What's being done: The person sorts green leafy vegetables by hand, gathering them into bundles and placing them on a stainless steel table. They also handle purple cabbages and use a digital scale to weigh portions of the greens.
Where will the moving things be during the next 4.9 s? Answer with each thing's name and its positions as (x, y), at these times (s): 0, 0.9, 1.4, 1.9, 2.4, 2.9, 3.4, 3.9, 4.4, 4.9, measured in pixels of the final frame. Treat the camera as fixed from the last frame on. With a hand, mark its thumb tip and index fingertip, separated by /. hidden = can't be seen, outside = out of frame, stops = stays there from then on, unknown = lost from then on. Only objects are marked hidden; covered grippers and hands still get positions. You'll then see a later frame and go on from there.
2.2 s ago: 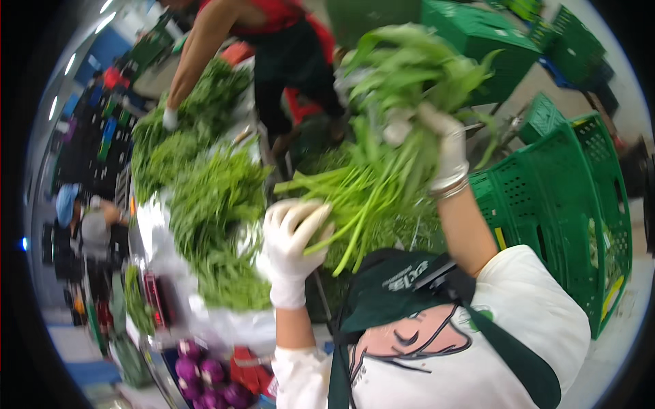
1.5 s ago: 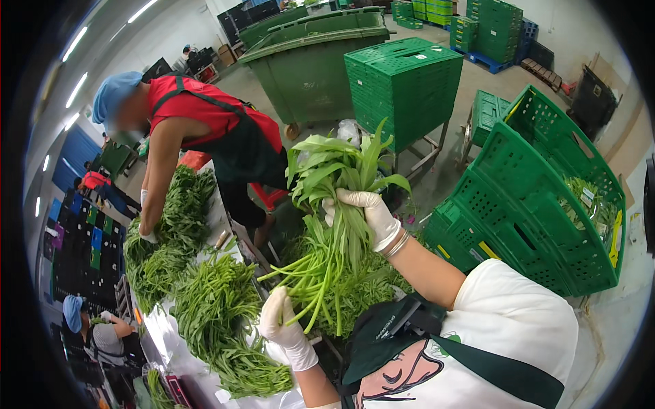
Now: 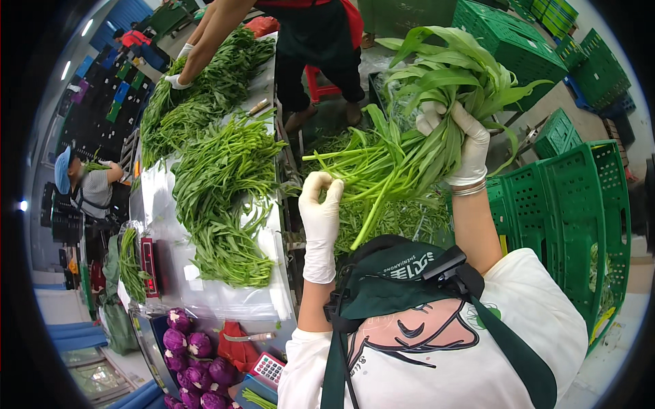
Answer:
bunch of long-stemmed water spinach: (425, 138) (409, 130) (409, 127) (425, 120) (413, 128) (415, 132) (415, 132) (428, 129) (426, 122) (389, 111)
left hand: (335, 182)/(331, 187) (359, 183)/(352, 155) (298, 168)/(335, 152) (312, 176)/(309, 174) (338, 177)/(337, 167) (333, 186)/(338, 186) (329, 186)/(333, 194) (313, 189)/(319, 193) (320, 171)/(329, 163) (365, 179)/(367, 157)
right hand: (459, 106)/(438, 94) (422, 76)/(402, 78) (437, 64)/(426, 63) (459, 73)/(450, 68) (445, 81)/(434, 80) (447, 88)/(438, 86) (443, 92)/(433, 90) (462, 92)/(454, 90) (461, 80)/(450, 76) (409, 51)/(394, 55)

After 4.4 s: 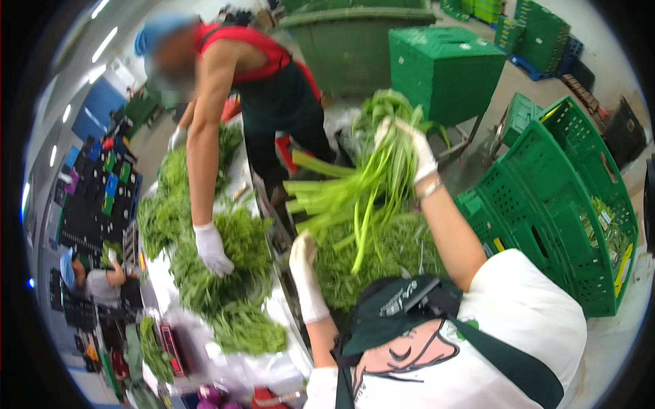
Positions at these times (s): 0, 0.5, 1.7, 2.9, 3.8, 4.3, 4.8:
bunch of long-stemmed water spinach: (377, 172) (339, 176) (357, 155) (354, 165) (350, 171) (348, 171) (345, 174)
left hand: (301, 240)/(309, 232) (339, 238)/(337, 218) (356, 265)/(356, 254) (324, 255)/(317, 243) (332, 241)/(335, 239) (312, 240)/(306, 235) (317, 229)/(308, 227)
right hand: (395, 122)/(384, 123) (339, 118)/(328, 125) (368, 115)/(359, 118) (374, 113)/(366, 112) (371, 113)/(363, 112) (363, 116)/(355, 117) (357, 123)/(348, 126)

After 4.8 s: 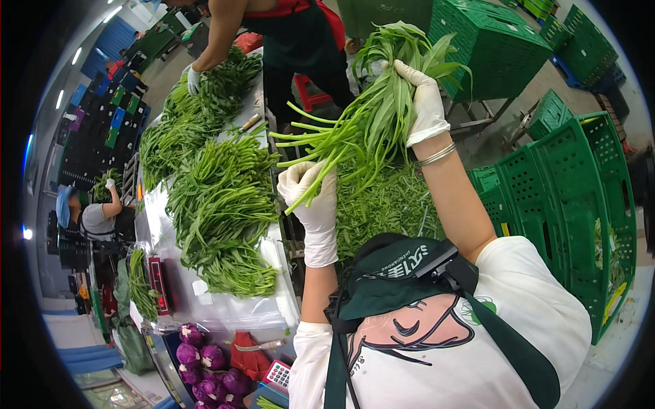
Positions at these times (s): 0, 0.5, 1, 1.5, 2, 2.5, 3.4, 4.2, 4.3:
bunch of long-stemmed water spinach: (374, 112) (367, 118) (373, 117) (377, 109) (341, 140) (345, 171) (336, 147) (319, 172) (324, 173)
left hand: (331, 167)/(322, 163) (338, 167)/(325, 161) (309, 181)/(308, 171) (298, 194)/(240, 171) (358, 185)/(392, 153) (369, 187)/(375, 183) (379, 189)/(363, 177) (388, 192)/(375, 173) (392, 192)/(378, 171)
right hand: (397, 61)/(386, 62) (390, 66)/(380, 66) (398, 64)/(387, 63) (380, 63)/(370, 65) (304, 90)/(301, 97) (374, 131)/(383, 133) (376, 191)/(377, 188) (372, 219)/(360, 192) (374, 215)/(363, 195)

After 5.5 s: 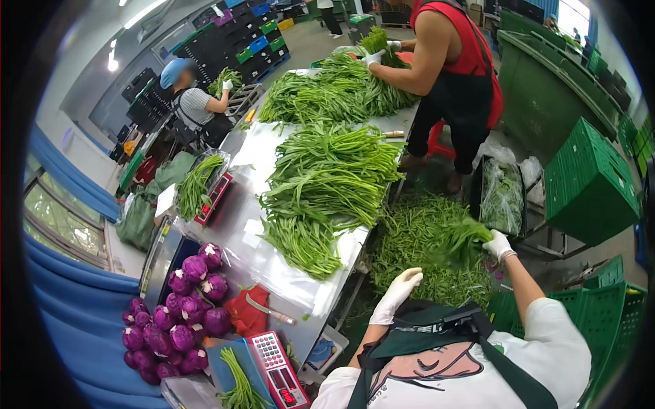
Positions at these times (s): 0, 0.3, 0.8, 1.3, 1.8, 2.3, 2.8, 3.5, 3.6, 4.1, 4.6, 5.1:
bunch of long-stemmed water spinach: (463, 240) (465, 212) (460, 210) (462, 216) (451, 217) (446, 245) (369, 320) (270, 395) (264, 400) (252, 392) (249, 387) (252, 374)
left hand: (419, 271)/(421, 266) (418, 273)/(419, 268) (397, 278)/(399, 274) (401, 274)/(403, 268) (397, 278)/(397, 275) (382, 288)/(378, 283) (385, 280)/(359, 252) (206, 386)/(203, 380) (204, 395)/(200, 389) (196, 398)/(192, 392) (195, 385)/(191, 380) (197, 370)/(195, 365)
right hand: (484, 246)/(486, 239) (481, 244)/(483, 236) (469, 240)/(471, 232) (489, 240)/(489, 233) (480, 242)/(482, 242) (471, 234)/(472, 232) (387, 267)/(372, 259) (349, 264)/(337, 261) (346, 264)/(332, 262) (325, 307)/(316, 308) (310, 371)/(304, 367) (307, 392)/(296, 382)

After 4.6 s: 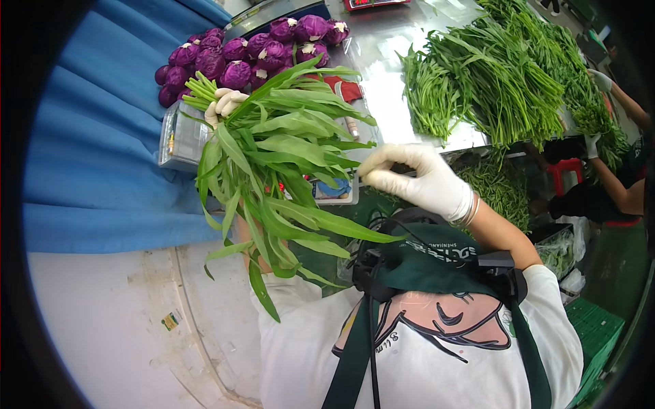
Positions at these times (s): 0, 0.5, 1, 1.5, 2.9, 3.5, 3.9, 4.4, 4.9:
bunch of long-stemmed water spinach: (266, 148) (284, 138) (307, 125) (314, 123) (328, 149) (299, 147) (298, 160) (300, 138) (364, 92)
left hand: (213, 105)/(216, 96) (233, 91)/(238, 83) (255, 77)/(260, 70) (264, 74)/(267, 67) (254, 109)/(257, 105) (245, 105)/(251, 96) (238, 108)/(246, 97) (248, 87)/(255, 77) (341, 33)/(339, 29)
right hand: (370, 180)/(365, 171) (337, 199)/(339, 177) (385, 176)/(392, 186) (383, 161)/(390, 177) (479, 167)/(482, 174) (470, 196)/(471, 189) (461, 142)/(457, 127) (412, 139)/(411, 134) (464, 182)/(460, 180)

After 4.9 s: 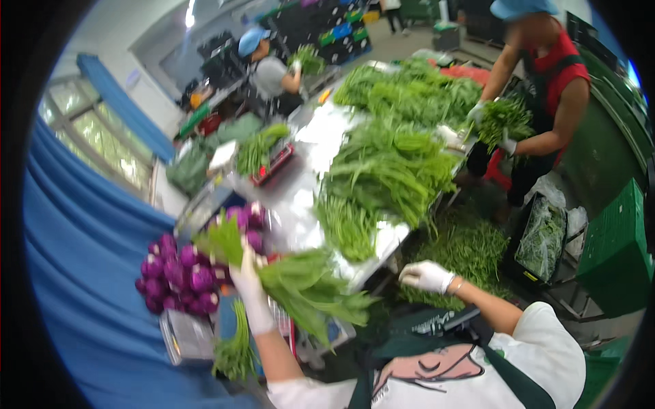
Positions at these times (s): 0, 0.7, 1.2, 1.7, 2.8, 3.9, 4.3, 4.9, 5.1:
bunch of long-stemmed water spinach: (287, 278) (189, 351) (225, 329) (234, 334) (237, 322) (237, 322) (237, 322) hidden hidden
bunch of leafy water spinach: (348, 228) (348, 228) (348, 228) (348, 228) (341, 220) (296, 207) (389, 186) (471, 254) (477, 248)
left hand: (250, 243)/(247, 239) (193, 334)/(189, 327) (237, 311)/(224, 316) (244, 314)/(224, 314) (362, 235)/(335, 244) (295, 254)/(287, 234) (370, 260)/(373, 242) (445, 269)/(448, 260) (448, 269)/(450, 260)
right hand: (405, 278)/(404, 277) (438, 289)/(437, 287) (446, 298)/(447, 295) (432, 300)/(433, 297) (350, 254)/(369, 242) (399, 273)/(394, 272) (450, 293)/(447, 291) (472, 349)/(470, 346) (470, 347)/(468, 345)

